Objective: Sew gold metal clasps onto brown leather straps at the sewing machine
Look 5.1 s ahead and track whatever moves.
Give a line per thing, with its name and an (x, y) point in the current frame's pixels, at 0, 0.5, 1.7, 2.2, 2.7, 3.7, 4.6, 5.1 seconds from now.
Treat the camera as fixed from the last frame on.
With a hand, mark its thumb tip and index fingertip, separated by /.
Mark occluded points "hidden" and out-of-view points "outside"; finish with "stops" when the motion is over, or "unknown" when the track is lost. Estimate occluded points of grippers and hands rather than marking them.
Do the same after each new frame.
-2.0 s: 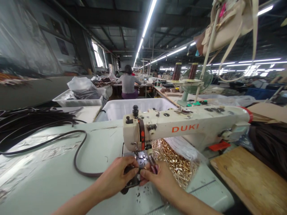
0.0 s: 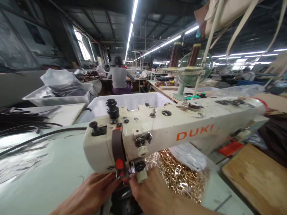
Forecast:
brown leather strap: (61, 130) (44, 134) (53, 132) (51, 136) (22, 136) (5, 141) (35, 148) (39, 145)
gold metal clasp: hidden hidden (126, 190) (122, 189) hidden hidden (135, 169) hidden
dark thread snips: hidden (132, 192) (133, 185) (130, 195) (125, 208) (130, 187) hidden hidden
right hand: (136, 184)/(132, 185) (143, 182)/(135, 184) (145, 178)/(138, 179) (139, 174)/(136, 171) (135, 192)/(130, 187) (134, 191)/(131, 177) (138, 168)/(137, 168) (142, 169)/(141, 174)

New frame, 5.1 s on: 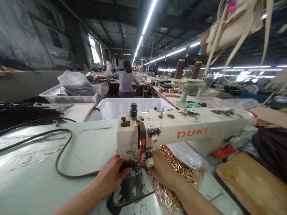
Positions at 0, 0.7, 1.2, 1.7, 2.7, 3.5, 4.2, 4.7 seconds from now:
brown leather strap: (71, 133) (71, 134) (70, 135) (72, 134) (72, 132) (61, 162) (132, 204) (131, 201)
dark thread snips: hidden (140, 167) hidden hidden hidden hidden (140, 174) (140, 172)
left hand: (127, 168)/(130, 164) (128, 169)/(130, 163) (128, 168)/(131, 163) (127, 167)/(129, 165) (128, 165)/(129, 161) (126, 185)/(133, 171) (127, 188)/(131, 185) (127, 186)/(130, 183)
right hand: (146, 163)/(145, 167) (135, 169)/(136, 161) (135, 167)/(137, 158) (143, 168)/(144, 164) (145, 162)/(145, 167) (150, 160)/(150, 159) (141, 174)/(136, 166) (144, 172)/(136, 168)

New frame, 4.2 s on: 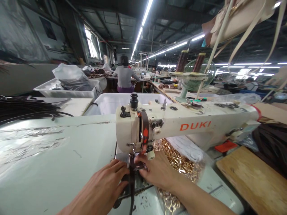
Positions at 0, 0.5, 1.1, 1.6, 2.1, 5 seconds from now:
brown leather strap: (132, 196) (131, 194) (131, 196) (133, 194) (136, 191) (74, 203)
dark thread snips: (140, 167) (140, 166) (144, 161) hidden hidden (246, 170)
left hand: (128, 181)/(132, 177) (128, 179)/(130, 176) (127, 179)/(132, 172) (130, 199)/(132, 169) (132, 206)/(134, 172) unknown
right hand: (142, 167)/(136, 159) (145, 165)/(136, 161) (146, 162)/(141, 163) (151, 156)/(151, 157) (152, 160)/(152, 161) (253, 155)/(253, 152)

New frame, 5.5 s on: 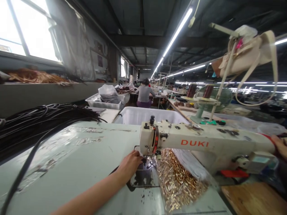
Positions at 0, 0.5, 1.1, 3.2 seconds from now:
brown leather strap: (110, 174) (107, 176) (89, 186) hidden
right hand: (273, 138)/(278, 151) (259, 129)/(266, 140) (259, 135)/(264, 137) (195, 213)/outside

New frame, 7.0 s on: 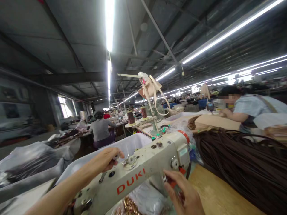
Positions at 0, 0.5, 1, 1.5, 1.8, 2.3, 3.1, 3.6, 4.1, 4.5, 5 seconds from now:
dark thread snips: hidden hidden hidden hidden (126, 153) (127, 149) (128, 143) (131, 144) hidden hidden hidden
silver metal bobbin: (165, 177) (131, 157) (130, 161) (132, 158) stops
left hand: (120, 147)/(122, 158) (117, 163)/(112, 175) (116, 158)/(114, 166) (117, 165)/(130, 162) (115, 168)/(129, 163) (115, 167)/(129, 163) (115, 168)/(128, 162) (115, 167)/(128, 163) (116, 164)/(122, 165) (120, 164)/(121, 170) (119, 165)/(120, 169)
right hand: (169, 185)/(164, 174) (132, 157)/(127, 155) (137, 160)/(127, 160) (148, 150)/(146, 151) (133, 161)/(132, 158) (133, 155)/(132, 153) (132, 157)/(133, 153) (132, 159)/(133, 155) unknown

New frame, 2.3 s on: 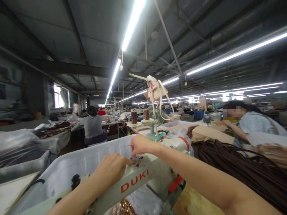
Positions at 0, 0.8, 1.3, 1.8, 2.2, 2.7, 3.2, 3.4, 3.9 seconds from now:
dark thread snips: (135, 148) (136, 142) (139, 143) hidden hidden hidden (156, 188) outside hidden
left hand: (123, 164)/(135, 162) (123, 164)/(134, 161) (123, 164)/(135, 161) (125, 160)/(128, 163) (129, 161)/(128, 167) (129, 162)/(128, 167) (104, 201)/(119, 195) outside unknown

